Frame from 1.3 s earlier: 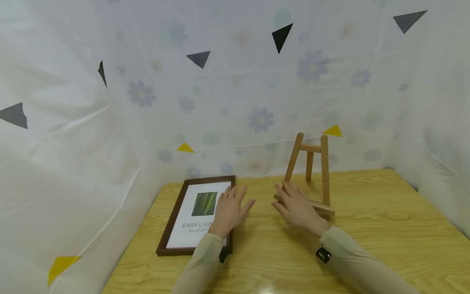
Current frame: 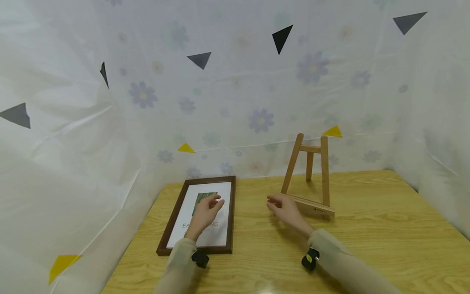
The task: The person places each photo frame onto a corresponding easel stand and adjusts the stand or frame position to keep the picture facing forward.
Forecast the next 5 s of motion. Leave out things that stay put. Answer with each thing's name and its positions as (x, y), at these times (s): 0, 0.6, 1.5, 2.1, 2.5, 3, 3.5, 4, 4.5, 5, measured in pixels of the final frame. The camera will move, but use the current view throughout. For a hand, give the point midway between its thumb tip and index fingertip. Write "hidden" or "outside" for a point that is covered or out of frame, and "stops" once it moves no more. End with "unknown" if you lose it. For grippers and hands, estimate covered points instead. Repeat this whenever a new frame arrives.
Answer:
brown wooden photo frame: (201, 212) (201, 212) (201, 212) (201, 212) (201, 212) (202, 212) (205, 212) (213, 208) (222, 201) (228, 195)
left hand: (225, 199) (205, 203) (179, 211) (168, 218) (170, 223) (171, 224) (176, 224) (185, 220) (191, 220) (198, 217)
right hand: (269, 200) (260, 206) (247, 214) (236, 222) (237, 223) (237, 221) (238, 223) (248, 219) (257, 213) (264, 209)

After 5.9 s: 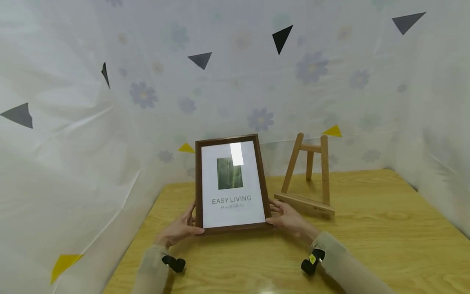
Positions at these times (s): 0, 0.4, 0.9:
brown wooden photo frame: (231, 183) (234, 177) (240, 172)
left hand: (202, 214) (206, 209) (215, 205)
right hand: (268, 209) (274, 206) (279, 201)

